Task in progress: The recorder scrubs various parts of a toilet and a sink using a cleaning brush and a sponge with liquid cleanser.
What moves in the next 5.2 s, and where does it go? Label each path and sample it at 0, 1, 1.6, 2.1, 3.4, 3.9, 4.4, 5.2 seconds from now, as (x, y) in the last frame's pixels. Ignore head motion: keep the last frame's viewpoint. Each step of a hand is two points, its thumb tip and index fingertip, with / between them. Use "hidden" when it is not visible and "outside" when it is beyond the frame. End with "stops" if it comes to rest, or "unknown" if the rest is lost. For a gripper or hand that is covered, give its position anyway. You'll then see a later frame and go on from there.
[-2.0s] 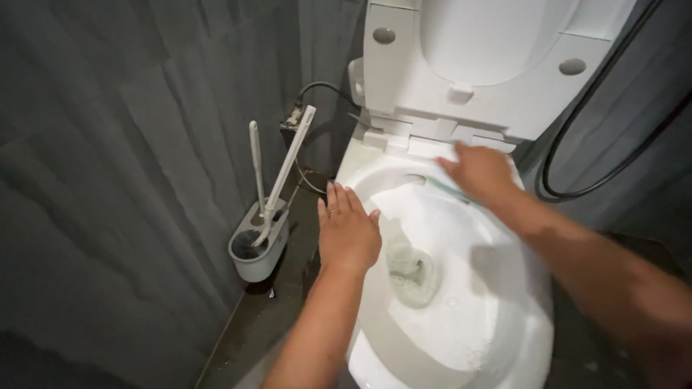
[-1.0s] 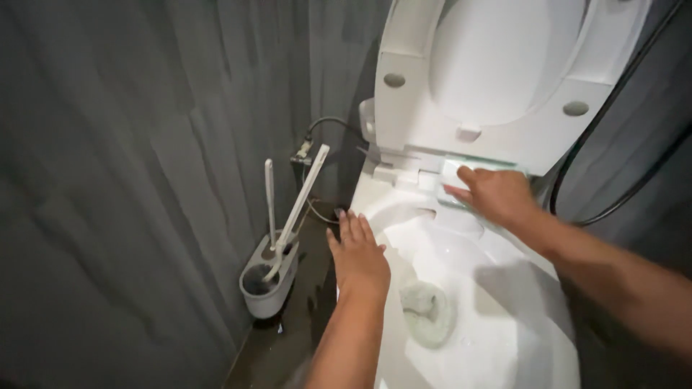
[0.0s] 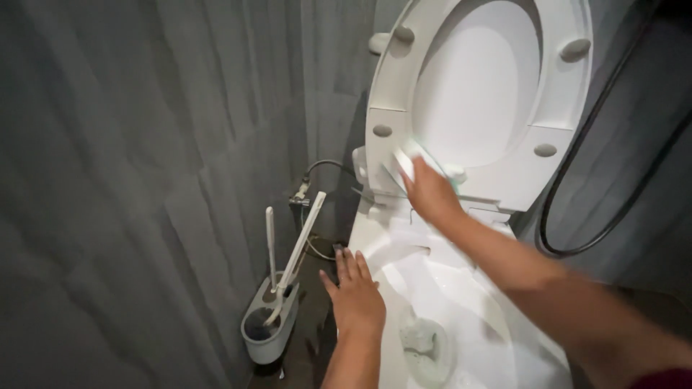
white scrub brush with green pad: (423, 172) (464, 31) outside (528, 48) (569, 155) (523, 244) (553, 274) outside
left hand: (376, 281)/(358, 252) (368, 269)/(354, 242) (406, 205)/(367, 168) (451, 165)/(401, 127) (423, 265)/(386, 233) (418, 284)/(380, 248) (402, 301)/(370, 268) (390, 326)/(365, 297)
right hand: (401, 171)/(412, 162) (444, 57)/(435, 34) outside (543, 12)/(567, 11) (548, 167)/(562, 148) (511, 225)/(516, 212) (532, 252)/(542, 244) outside

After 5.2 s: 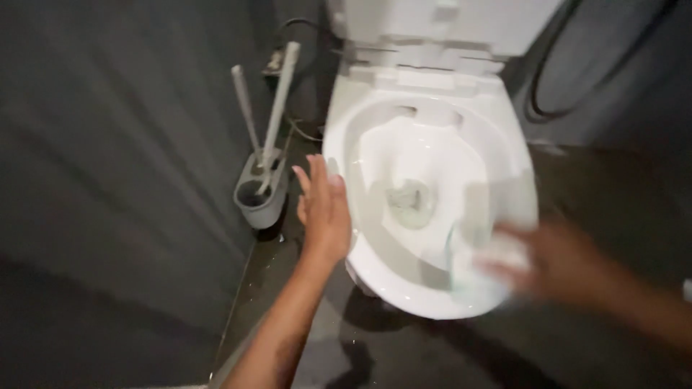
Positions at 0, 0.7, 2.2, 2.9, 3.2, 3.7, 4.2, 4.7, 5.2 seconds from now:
white scrub brush with green pad: (481, 265) (308, 272) (339, 231) (329, 250) (335, 153) (331, 181) (354, 265) (340, 238) (354, 288)
left hand: (335, 181)/(314, 158) (283, 236)/(297, 237) (312, 203)/(325, 204) (302, 211)/(317, 212) (314, 136)/(324, 141) (298, 164)/(313, 161) (335, 243)/(341, 248) (294, 211)/(310, 213) (308, 280)/(325, 275)
right hand: (482, 271)/(489, 237) (296, 275)/(284, 240) (300, 234)/(302, 173) (288, 226)/(299, 163) (294, 224)/(298, 165) (306, 218)/(303, 168) (296, 208)/(300, 164) (296, 209)/(308, 166) outside/(298, 388)

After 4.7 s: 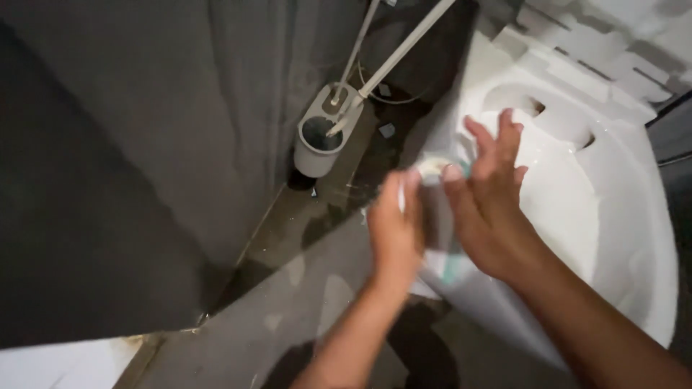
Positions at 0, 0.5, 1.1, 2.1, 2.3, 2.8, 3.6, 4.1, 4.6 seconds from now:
white scrub brush with green pad: (444, 219) (423, 274) (457, 309) hidden hidden hidden (481, 341) (396, 351) (596, 227)
left hand: (408, 171)/(412, 179) (377, 248)/(391, 249) (400, 300)/(423, 312) (374, 181)/(388, 181) (440, 161)/(418, 146) (420, 182)/(418, 139) (419, 184)/(413, 138) (491, 278)/(499, 223) (617, 299)/(632, 249)
right hand: (449, 174)/(468, 129) outside/(388, 370) (454, 348)/(444, 365) (447, 312)/(436, 290) (440, 300)/(428, 291) (460, 313)/(447, 303) (541, 340)/(518, 340) (455, 344)/(467, 330) (620, 225)/(606, 218)

